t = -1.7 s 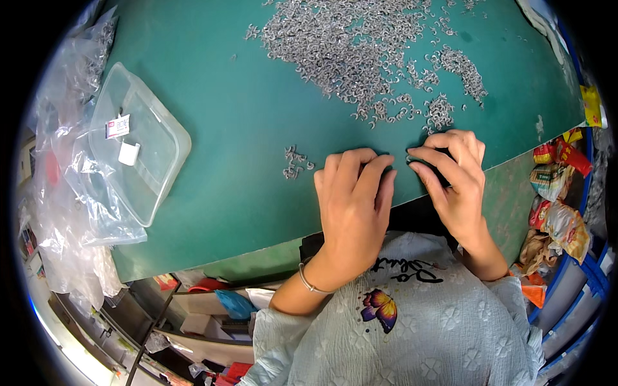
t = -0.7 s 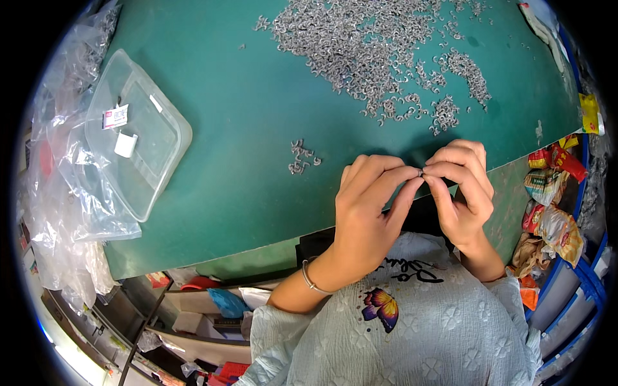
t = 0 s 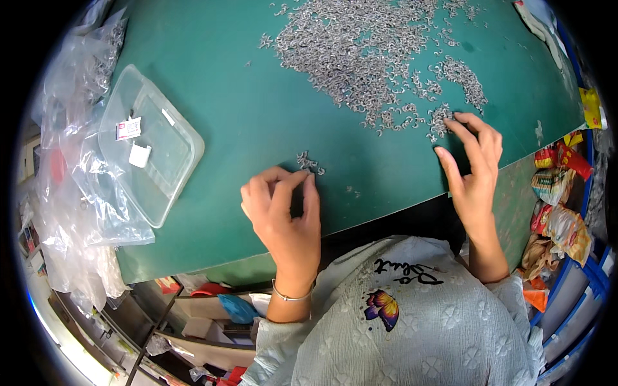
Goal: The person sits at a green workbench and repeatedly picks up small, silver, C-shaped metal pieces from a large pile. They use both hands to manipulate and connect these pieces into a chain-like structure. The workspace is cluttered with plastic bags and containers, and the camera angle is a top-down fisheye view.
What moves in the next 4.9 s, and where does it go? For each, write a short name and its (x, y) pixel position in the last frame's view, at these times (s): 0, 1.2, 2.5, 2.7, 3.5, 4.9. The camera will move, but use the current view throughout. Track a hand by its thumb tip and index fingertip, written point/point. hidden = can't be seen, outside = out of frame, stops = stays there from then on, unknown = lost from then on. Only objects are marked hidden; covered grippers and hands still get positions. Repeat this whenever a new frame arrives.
small silver C-shaped metal piece: hidden (449, 139) (455, 138) (450, 165) (455, 183) (456, 190)
left hand: (306, 182)/(303, 177) (410, 166)/(413, 141) (417, 171)/(423, 148) (436, 179)/(440, 157) (443, 189)/(447, 176) (446, 191)/(452, 189)
right hand: (444, 148)/(452, 128) (450, 149)/(456, 138) (460, 149)/(464, 139) (453, 171)/(458, 156) (453, 190)/(463, 177) (455, 190)/(462, 184)

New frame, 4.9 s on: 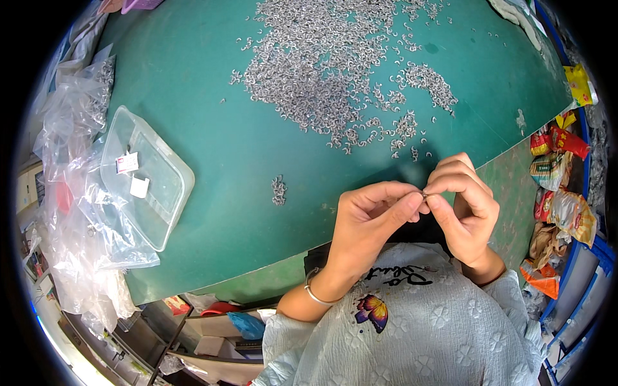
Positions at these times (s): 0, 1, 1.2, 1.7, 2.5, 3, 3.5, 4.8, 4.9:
small silver C-shaped metal piece: (414, 153) (414, 153) (414, 153) (414, 153) (414, 153) (415, 150) (412, 149) (417, 200) (416, 200)
left hand: (414, 198)/(422, 196) (411, 200)/(419, 202) (410, 200)/(419, 202) (413, 202)/(420, 196) (414, 207)/(423, 191) (408, 204)/(411, 186) (385, 191)/(391, 175) (408, 206)/(409, 194) (408, 207)/(409, 195)
right hand: (424, 196)/(429, 189) (424, 202)/(425, 191) (424, 203)/(425, 192) (424, 202)/(425, 191) (432, 194)/(435, 180) (422, 161)/(425, 146) (420, 154)/(424, 149) (420, 204)/(430, 192) (421, 204)/(429, 193)

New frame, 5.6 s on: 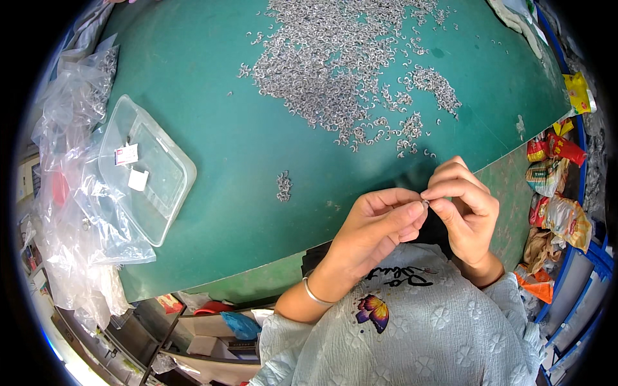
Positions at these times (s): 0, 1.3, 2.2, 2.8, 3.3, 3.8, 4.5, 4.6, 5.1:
small silver C-shaped metal piece: hidden (412, 140) (417, 171) (416, 178) (418, 183) (418, 185) hidden hidden hidden
small silver C-shaped metal piece: hidden hidden hidden hidden hidden hidden (423, 143) (428, 146) (415, 178)
left hand: (414, 202)/(426, 204) (397, 191)/(400, 201) (409, 185)/(407, 162) (407, 186)/(406, 169) (408, 193)/(408, 175) (410, 194)/(406, 180) (384, 184)/(392, 163) (389, 182)/(396, 165) (407, 185)/(411, 171)
right hand: (425, 204)/(425, 194) (418, 146)/(419, 134) (423, 171)/(421, 163) (420, 181)/(424, 170) (421, 185)/(429, 172) (423, 188)/(430, 178) (429, 148)/(432, 139) (431, 150)/(433, 141) (418, 181)/(419, 170)

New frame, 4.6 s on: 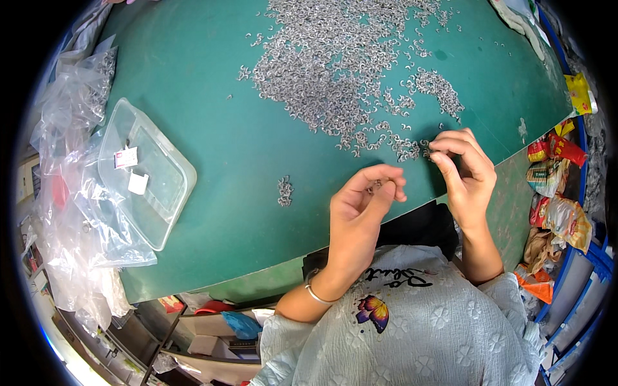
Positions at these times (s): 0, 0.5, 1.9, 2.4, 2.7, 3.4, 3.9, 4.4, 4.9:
small silver C-shaped metal piece: (430, 151) (417, 184) (419, 199) hidden hidden hidden hidden hidden hidden
small silver C-shaped metal piece: hidden hidden hidden (424, 147) (432, 150) (420, 180) (418, 189) stops
left hand: (390, 187)/(398, 170) (408, 191)/(413, 176) (409, 206)/(414, 195) (396, 195)/(406, 184) (397, 190)/(402, 174) (411, 192)/(410, 170) (410, 196)/(411, 181) (406, 197)/(413, 185) (404, 197)/(413, 186)
right hand: (433, 155)/(435, 146) (419, 187)/(420, 176) (426, 161)/(431, 145) (429, 152)/(433, 143) (434, 155)/(437, 146) (427, 181)/(434, 162) (422, 194)/(432, 180) (427, 189)/(431, 174) (436, 158)/(439, 147)

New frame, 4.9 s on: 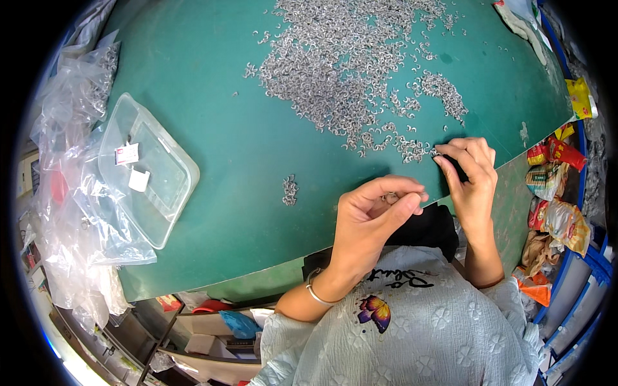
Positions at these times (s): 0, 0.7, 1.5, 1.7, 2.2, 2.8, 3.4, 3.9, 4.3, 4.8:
bunch of silver C-shaped metal pieces: (443, 90) (443, 90) (422, 114) (426, 126) (434, 130) stops
small silver C-shaped metal piece: hidden hidden hidden hidden (452, 122) (464, 160) (464, 168) (467, 176) (471, 186) (478, 194)
left hand: (409, 198)/(418, 187) (394, 182)/(411, 170) (401, 180)/(412, 166) (405, 177)/(416, 164) (421, 166)/(430, 154) (457, 171)/(456, 147) (456, 176)/(462, 161) (459, 181)/(463, 169) (462, 194)/(468, 179) (469, 199)/(476, 187)
right hand: (439, 160)/(443, 149) (441, 154)/(443, 141) (428, 129)/(431, 114) (435, 132)/(438, 122) (458, 128)/(458, 121) (463, 163)/(467, 154) (465, 174)/(470, 164) (468, 181)/(473, 167) (472, 187)/(475, 174) (480, 196)/(481, 184)

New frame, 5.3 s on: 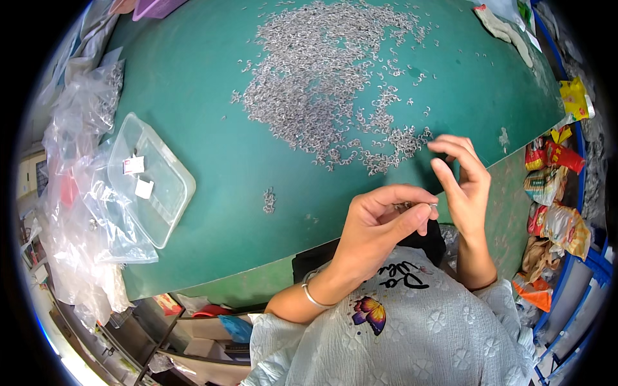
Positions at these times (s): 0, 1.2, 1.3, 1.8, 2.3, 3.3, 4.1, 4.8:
small silver C-shaped metal piece: (434, 205) (427, 207) (427, 207) (427, 210) (427, 211) (419, 206) (361, 173) hidden
left hand: (423, 210)/(432, 201) (414, 212)/(426, 203) (412, 209)/(426, 203) (415, 215)/(424, 205) (415, 218)/(423, 207) (405, 210)/(419, 202) (352, 177)/(362, 172) (323, 206)/(332, 198)
right hand: (433, 164)/(434, 148) (423, 153)/(428, 144) (423, 152)/(428, 146) (428, 151)/(426, 144) (429, 150)/(431, 144) (429, 160)/(431, 150) (426, 154)/(429, 143) (376, 239)/(377, 226)

